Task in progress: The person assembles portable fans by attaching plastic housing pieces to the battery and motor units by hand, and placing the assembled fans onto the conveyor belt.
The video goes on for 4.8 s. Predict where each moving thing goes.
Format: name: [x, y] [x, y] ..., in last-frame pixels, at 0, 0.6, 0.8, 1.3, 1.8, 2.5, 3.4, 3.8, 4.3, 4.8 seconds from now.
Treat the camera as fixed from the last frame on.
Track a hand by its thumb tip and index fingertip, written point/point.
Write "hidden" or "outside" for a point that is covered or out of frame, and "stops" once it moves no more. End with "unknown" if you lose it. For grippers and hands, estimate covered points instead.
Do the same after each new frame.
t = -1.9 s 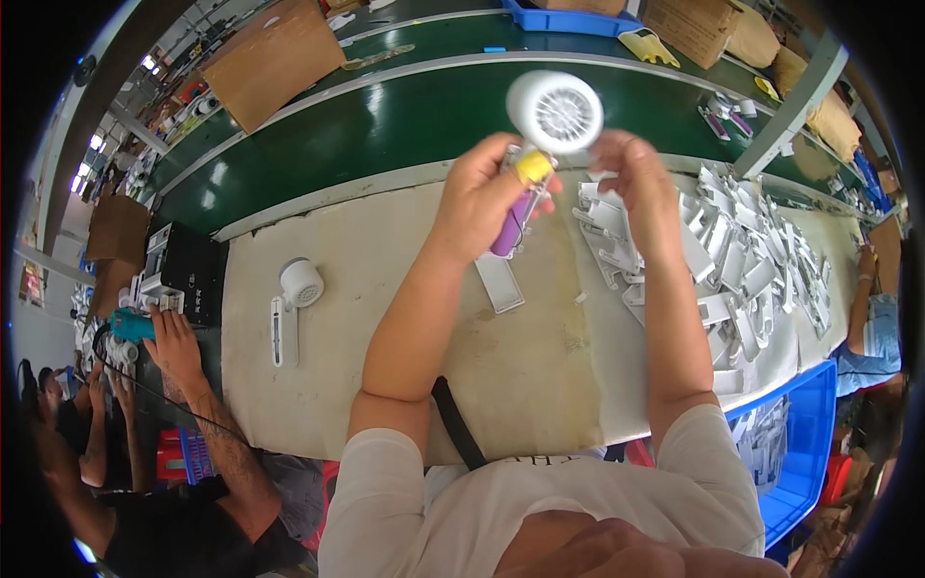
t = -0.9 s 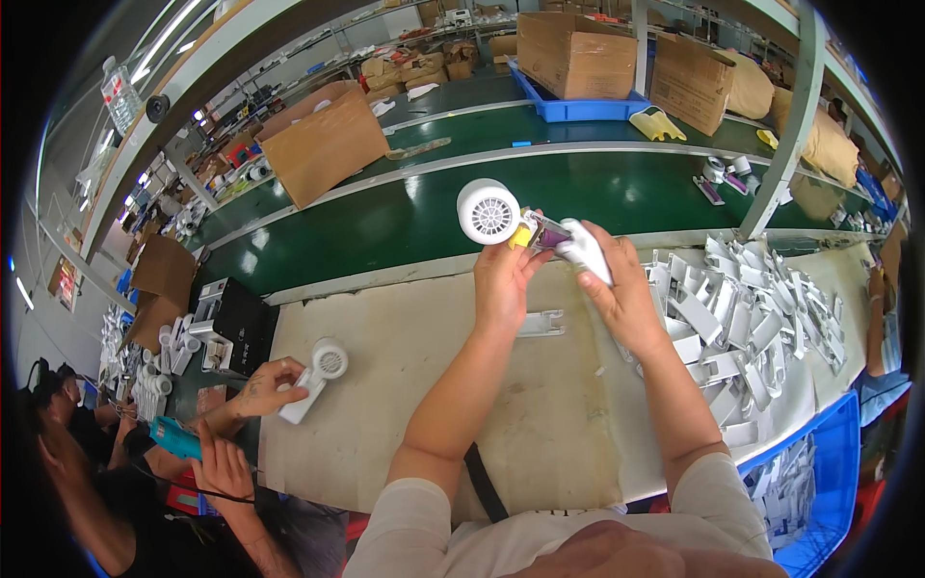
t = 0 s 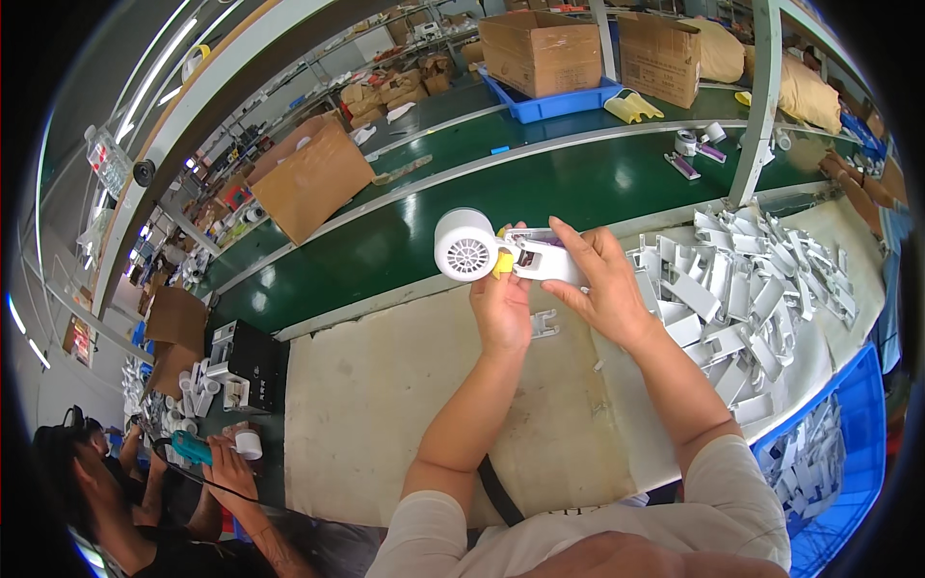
white fan unit with purple battery: [500, 250] [469, 271] [481, 304] [420, 307] [317, 371] stops
white fan unit with purple battery: [682, 156] [682, 156] [682, 156] [682, 156] [657, 157] [593, 158] [505, 329] [523, 312] [540, 339] [483, 295]
white plastic handle cover: [551, 263] [520, 285] [538, 337] [393, 377] [314, 394] stops
left hand: [505, 258]/[503, 230] [480, 276]/[472, 246] [486, 328]/[488, 275] [412, 329]/[402, 310] [369, 371]/[358, 351] [492, 311]/[511, 307] [488, 302]/[517, 290] [527, 321]/[531, 310] [552, 357]/[552, 342] [499, 290]/[515, 285]
right hand: [551, 290]/[558, 222] [554, 285]/[547, 280] [569, 349]/[589, 322] [550, 324]/[550, 291] [662, 184]/[667, 183] [615, 149]/[611, 141] [567, 324]/[565, 255] [586, 287]/[563, 259] [588, 340]/[567, 302] [572, 273]/[565, 256]

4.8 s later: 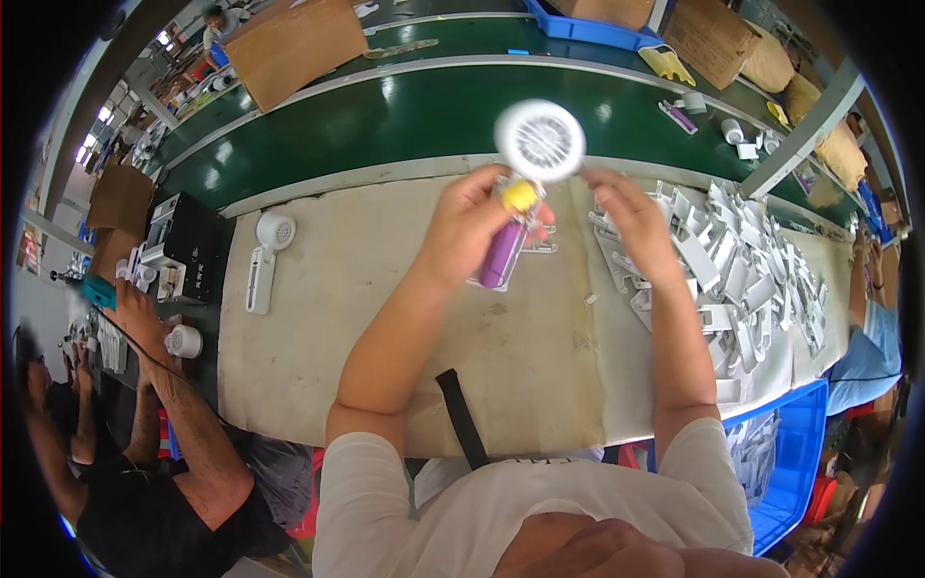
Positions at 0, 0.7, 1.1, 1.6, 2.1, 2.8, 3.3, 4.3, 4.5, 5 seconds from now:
white fan unit with purple battery: [525, 188] [445, 137] [446, 137] [479, 162] [503, 191] [480, 183] [418, 180] [260, 261] stops
white fan unit with purple battery: [681, 113] [681, 113] [681, 113] [681, 113] [681, 113] [681, 113] [681, 113] [629, 97] [592, 93] [562, 187]
white plastic handle cover: [538, 240] [576, 207] [552, 227] [556, 207] [548, 208] [548, 223] [470, 225] [258, 288] stops
left hand: [526, 189]/[540, 189] [445, 143]/[450, 117] [445, 146]/[451, 123] [483, 173]/[481, 145] [518, 204]/[513, 175] [499, 194]/[501, 154] [449, 163]/[449, 143] [344, 240]/[336, 207] [454, 190]/[472, 191] [466, 171]/[483, 160]
right hand: [598, 196]/[588, 176] [570, 193]/[577, 165] [578, 218]/[553, 203] [545, 222]/[562, 161] [539, 225]/[550, 160] [561, 249]/[574, 239] [502, 257]/[525, 248] [606, 115]/[620, 114] [588, 95]/[590, 87] [525, 280]/[500, 234]

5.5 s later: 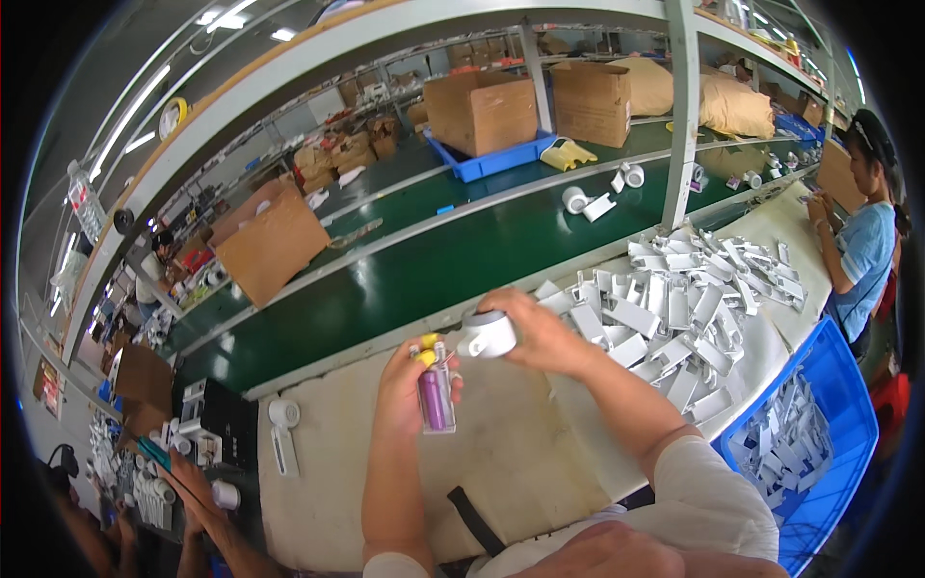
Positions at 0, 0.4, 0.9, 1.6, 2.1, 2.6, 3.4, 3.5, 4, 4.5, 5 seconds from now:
white fan unit with purple battery: [455, 367] [470, 357] [468, 357] [508, 356] [429, 337] [418, 340] [423, 305] [438, 301] [384, 344] [400, 320] [417, 313]
white plastic handle cover: hidden hidden hidden hidden hidden [589, 308] [471, 310] [487, 302] [456, 353] [468, 335] [461, 367]
left hand: [426, 352]/[437, 341] [475, 359]/[477, 354] [480, 374]/[474, 366] [498, 380]/[498, 376] [424, 347]/[436, 330] [438, 347]/[444, 328] [443, 315]/[428, 283] [456, 312]/[438, 280] [402, 363]/[400, 313] [424, 324]/[410, 298] [399, 366]/[401, 318]
right hand: [498, 348]/[484, 305] [515, 315]/[490, 296] [521, 349]/[498, 310] [511, 346]/[485, 326] [572, 303]/[578, 290] [607, 325]/[576, 323] [489, 328]/[464, 287] [497, 323]/[476, 277] [493, 360]/[490, 321] [486, 337]/[501, 334] [476, 390]/[493, 364]

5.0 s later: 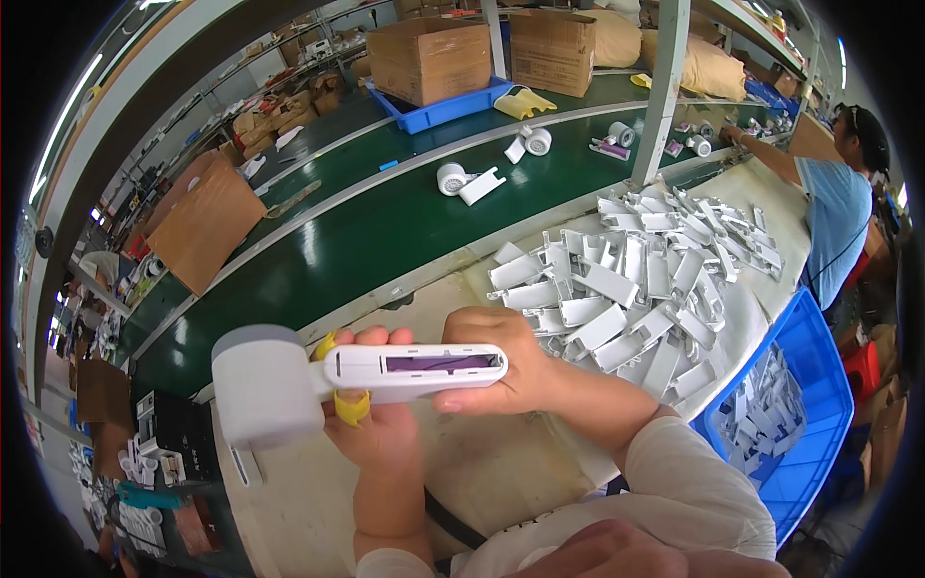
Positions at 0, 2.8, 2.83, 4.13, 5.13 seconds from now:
white fan unit with purple battery: [335, 377] [263, 419] [265, 421] stops
white fan unit with purple battery: [465, 182] [465, 182] [465, 182] [415, 285] [387, 352]
white plastic handle cover: [416, 383] [279, 456] [281, 457] [272, 453] [272, 453]
left hand: [338, 396]/[334, 329] [264, 427]/[251, 422] [266, 419]/[250, 413] [436, 284]/[416, 241] [384, 303]/[406, 293]
right hand: [437, 407]/[454, 368] [610, 209]/[594, 198] [599, 211]/[582, 201] [433, 236]/[437, 257] [479, 321]/[468, 260]

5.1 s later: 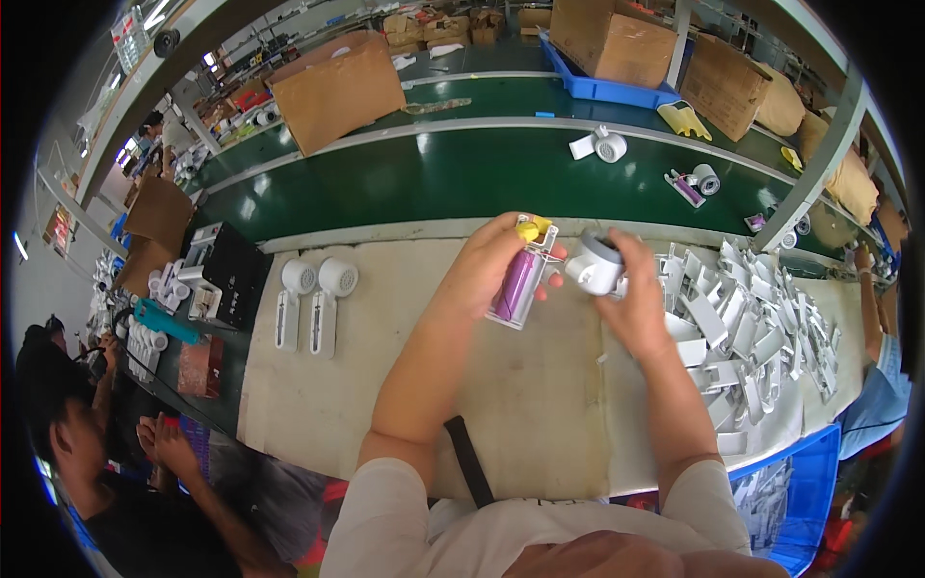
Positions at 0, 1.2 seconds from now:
white fan unit with purple battery: [554, 269] [609, 297]
left hand: [527, 229]/[548, 230] [574, 316]/[572, 300]
right hand: [594, 290]/[615, 229] [630, 322]/[623, 265]

